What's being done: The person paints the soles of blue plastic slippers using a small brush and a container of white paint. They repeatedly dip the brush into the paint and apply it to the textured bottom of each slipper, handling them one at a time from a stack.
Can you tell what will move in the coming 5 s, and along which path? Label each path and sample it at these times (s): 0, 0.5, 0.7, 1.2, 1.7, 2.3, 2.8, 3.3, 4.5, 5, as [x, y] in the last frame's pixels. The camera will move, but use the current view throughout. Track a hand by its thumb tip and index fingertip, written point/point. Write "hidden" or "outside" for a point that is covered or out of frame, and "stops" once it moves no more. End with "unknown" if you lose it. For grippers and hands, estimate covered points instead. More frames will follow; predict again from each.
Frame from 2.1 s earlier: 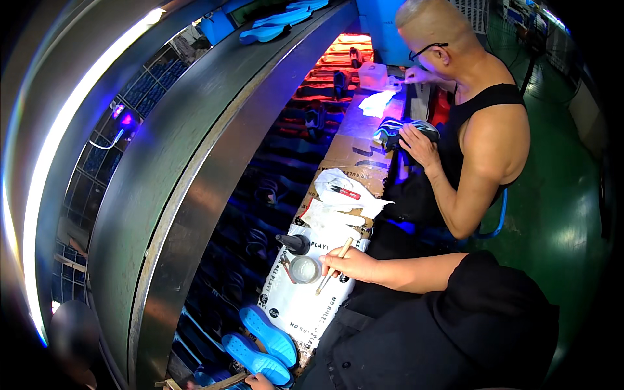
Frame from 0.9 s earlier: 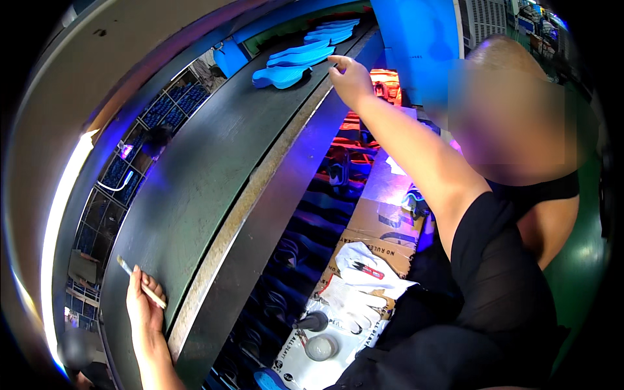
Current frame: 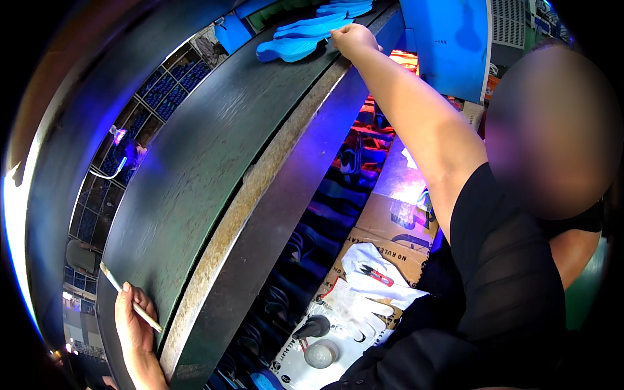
small wooden-handled brush: [131, 297] [132, 295] [134, 294] outside outside [350, 371] outside stops
left hand: [121, 282]/[133, 299] [126, 279]/[136, 296] [129, 280]/[139, 296] outside outside outside outside outside outside outside
right hand: [331, 31]/[337, 38] [345, 31]/[350, 41] [302, 240]/[307, 255] outside outside [350, 359]/[345, 369] outside outside stops

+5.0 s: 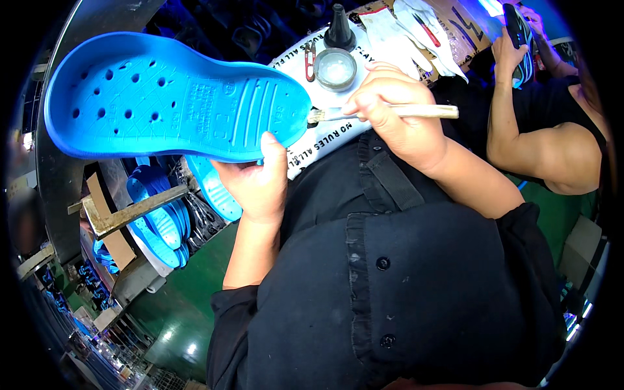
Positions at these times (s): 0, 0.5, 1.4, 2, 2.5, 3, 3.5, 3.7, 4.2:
small wooden-handled brush: [385, 112] [386, 115] [466, 95] [415, 81] [404, 58] [361, 56] [392, 54] [388, 75] [370, 114]
blue slipper sole: [180, 102] [186, 89] hidden hidden hidden hidden hidden hidden hidden
blue slipper sole: [235, 125] [235, 125] [235, 125] [235, 125] [243, 126] [252, 137] [196, 128] [200, 102] [179, 93]
right hand: [361, 99]/[357, 113] [357, 110]/[365, 111] [458, 77]/[450, 89] [404, 66]/[396, 80] [384, 47]/[383, 60] [345, 52]/[352, 58] [383, 38]/[374, 54] [375, 56]/[362, 75] [339, 109]/[345, 110]

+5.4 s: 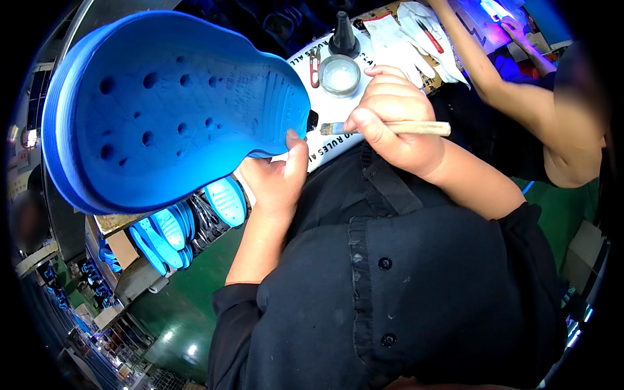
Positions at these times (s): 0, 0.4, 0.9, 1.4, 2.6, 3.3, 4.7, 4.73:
small wooden-handled brush: [385, 128] [379, 128] [431, 100] [458, 107] [410, 99] [393, 127] [398, 135] [397, 132]
blue slipper sole: [180, 109] [194, 150] outside hidden hidden hidden hidden hidden
blue slipper sole: [225, 200] hidden hidden hidden [229, 173] [231, 82] [191, 115] [191, 115]
left hand: [291, 135]/[280, 120] [290, 135]/[280, 119] [282, 174]/[260, 89] unknown
right hand: [351, 125]/[362, 126] [344, 121]/[356, 123] [423, 82]/[413, 102] [457, 90]/[444, 101] [407, 76]/[396, 97] [362, 119]/[367, 129] [367, 129]/[374, 132] [367, 128]/[373, 132]

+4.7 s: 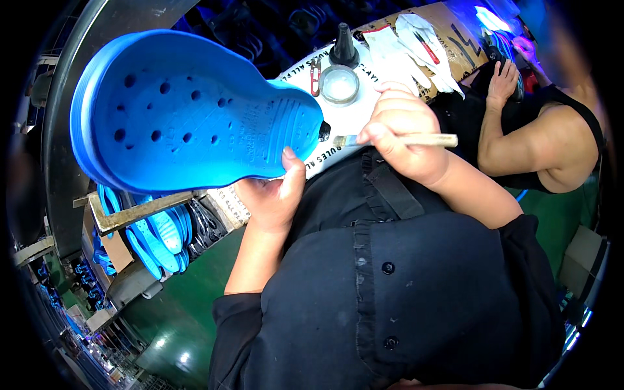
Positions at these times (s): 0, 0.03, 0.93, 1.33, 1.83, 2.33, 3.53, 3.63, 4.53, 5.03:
small wooden-handled brush: [395, 140] [395, 138] [383, 138] [446, 113] [471, 117] [444, 107] [400, 108] [404, 107] [368, 77] [381, 68]
blue slipper sole: [200, 115] [200, 115] [204, 105] [182, 58] hidden hidden hidden hidden hidden hidden
blue slipper sole: hidden hidden hidden hidden hidden hidden [192, 228] [207, 246] [238, 164] [236, 167]
stack of blue slipper soles: hidden hidden hidden hidden hidden hidden [204, 224] [216, 232] [267, 156] [267, 156]
left hand: [290, 153]/[257, 134] [290, 153]/[256, 134] [293, 150]/[258, 131] [249, 148]/[210, 114] unknown
right hand: [367, 134]/[372, 138] [366, 134]/[371, 138] [362, 130]/[367, 135] [438, 90]/[421, 107] [469, 100]/[456, 110] [439, 92]/[426, 104] [397, 88]/[390, 105] [400, 89]/[392, 105] [355, 73]/[360, 80] [367, 57]/[362, 71]

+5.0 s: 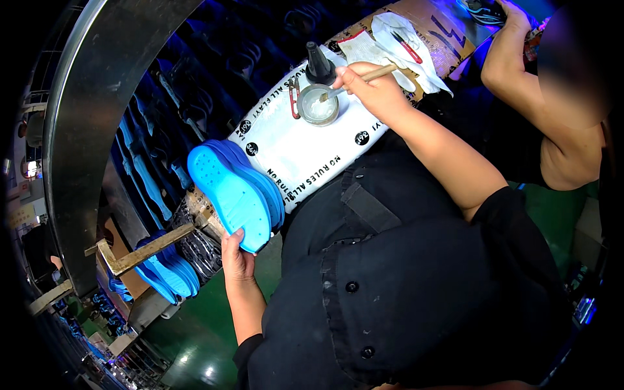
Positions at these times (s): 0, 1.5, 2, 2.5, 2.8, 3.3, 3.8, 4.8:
small wooden-handled brush: [358, 82] [352, 163] [345, 171] [350, 167] [343, 180] [350, 172] [342, 168] [393, 155]
blue slipper sole: [229, 198] [192, 153] [186, 148] [203, 165] [189, 166] [175, 154] [180, 165] [177, 192]
left hand: [239, 229]/[242, 215] [277, 184]/[257, 172] [280, 184]/[260, 170] [280, 184]/[267, 173] [281, 184]/[267, 170] [276, 182]/[260, 172] [280, 181]/[263, 169] [262, 188]/[239, 172]
right hand: [340, 73]/[338, 88] [321, 165]/[329, 163] [317, 170]/[324, 167] [320, 171]/[329, 169] [315, 181]/[324, 178] [321, 175]/[324, 174] [316, 160]/[324, 166] [376, 137]/[369, 146]

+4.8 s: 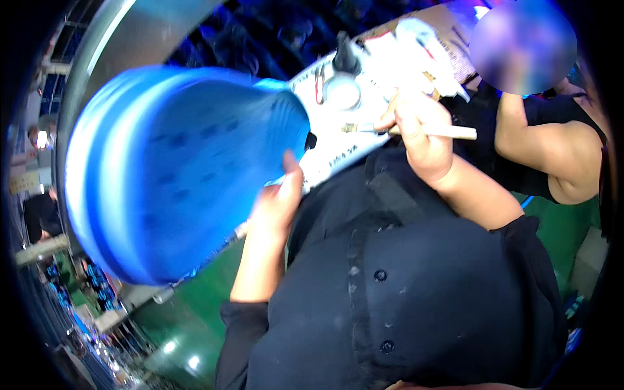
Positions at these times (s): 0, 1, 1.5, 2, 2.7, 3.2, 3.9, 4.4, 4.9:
small wooden-handled brush: [409, 131] [455, 112] [387, 104] [358, 113] [385, 110] [373, 80] [374, 75] [375, 122] [372, 133]
blue slipper sole: hidden hidden hidden hidden [231, 207] [219, 186] [207, 182] [199, 120] [193, 124]
stack of blue slipper soles: hidden hidden hidden hidden [195, 224] [221, 202] stops
left hand: [281, 158]/[260, 140] [296, 99]/[292, 73] [188, 220]/[187, 216] [193, 251]/[192, 247] [255, 248]/[244, 236] [227, 219]/[224, 214] [232, 205]/[231, 194] [276, 156]/[271, 146] [283, 162]/[275, 152]
right hand: [395, 111]/[387, 123] [453, 97]/[439, 108] [378, 88]/[367, 108] [352, 93]/[345, 114] [380, 89]/[372, 108] [358, 75]/[359, 85] [356, 68]/[360, 79] [349, 108]/[350, 123] [338, 128]/[346, 133]

